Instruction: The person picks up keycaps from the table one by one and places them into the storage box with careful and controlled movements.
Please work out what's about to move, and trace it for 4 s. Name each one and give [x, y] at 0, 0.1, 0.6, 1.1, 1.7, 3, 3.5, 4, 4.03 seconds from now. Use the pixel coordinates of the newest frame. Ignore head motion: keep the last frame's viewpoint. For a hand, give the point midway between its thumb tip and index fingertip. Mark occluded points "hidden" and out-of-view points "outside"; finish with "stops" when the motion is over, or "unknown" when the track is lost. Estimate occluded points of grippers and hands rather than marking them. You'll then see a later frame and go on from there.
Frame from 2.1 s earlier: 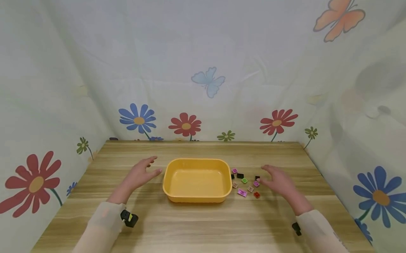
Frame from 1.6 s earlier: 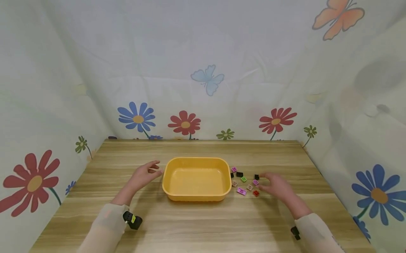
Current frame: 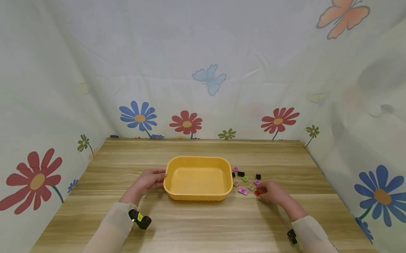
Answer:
red keycap: [258, 193] [258, 193] [257, 193] [257, 192] [257, 188] [253, 173] [247, 168] [240, 164] [239, 164]
right hand: [252, 192] [252, 192] [251, 192] [251, 192] [251, 188] [248, 174] [241, 169] [234, 164] [234, 164]

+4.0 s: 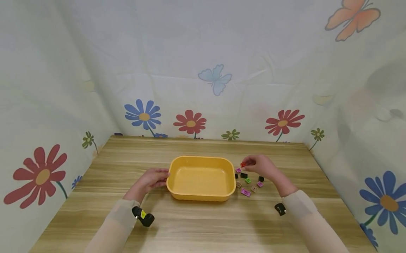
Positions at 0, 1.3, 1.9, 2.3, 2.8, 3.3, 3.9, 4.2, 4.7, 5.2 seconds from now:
red keycap: [243, 165] [218, 157] [209, 157] [203, 158] [196, 160] [190, 165] [188, 169] [187, 171] [186, 173] [185, 176]
right hand: [238, 165] [213, 158] [204, 158] [198, 160] [192, 161] [187, 165] [185, 170] [184, 172] [183, 173] [182, 175]

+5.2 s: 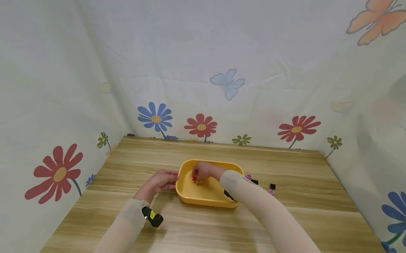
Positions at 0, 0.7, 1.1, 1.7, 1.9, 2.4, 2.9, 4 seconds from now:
right hand: [191, 178] [190, 179] [191, 176] [201, 172] [207, 173] [217, 174] [231, 178] [262, 182]

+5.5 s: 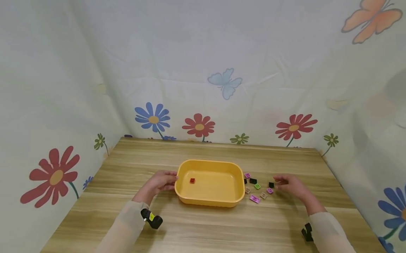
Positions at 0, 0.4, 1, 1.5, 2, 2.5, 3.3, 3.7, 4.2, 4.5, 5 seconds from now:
black keycap: [271, 185] [271, 185] [271, 184] [271, 185] [271, 184] [273, 182] [272, 173] [267, 166] [260, 160] [253, 157] [241, 153]
right hand: [269, 181] [269, 182] [267, 183] [267, 183] [267, 183] [268, 181] [268, 172] [262, 165] [254, 159] [248, 156] [237, 152]

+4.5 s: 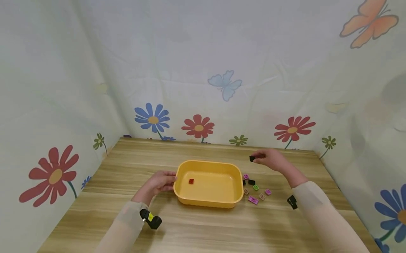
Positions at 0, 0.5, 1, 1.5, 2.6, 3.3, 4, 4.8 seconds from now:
black keycap: [252, 158] [240, 154] [227, 152] [214, 153] [199, 169] [196, 174] [196, 177] [198, 179]
right hand: [247, 158] [236, 153] [223, 152] [211, 153] [196, 168] [194, 173] [194, 176] [195, 178]

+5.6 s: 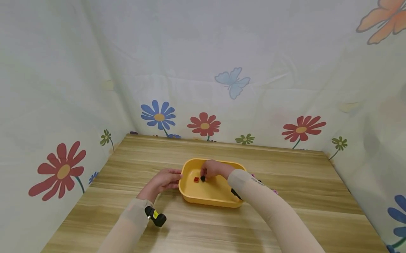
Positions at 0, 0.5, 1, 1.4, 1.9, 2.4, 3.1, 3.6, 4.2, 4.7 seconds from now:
right hand: [200, 177] [201, 172] [215, 168] [232, 170] [260, 181] [278, 188] [275, 190] [272, 191] stops

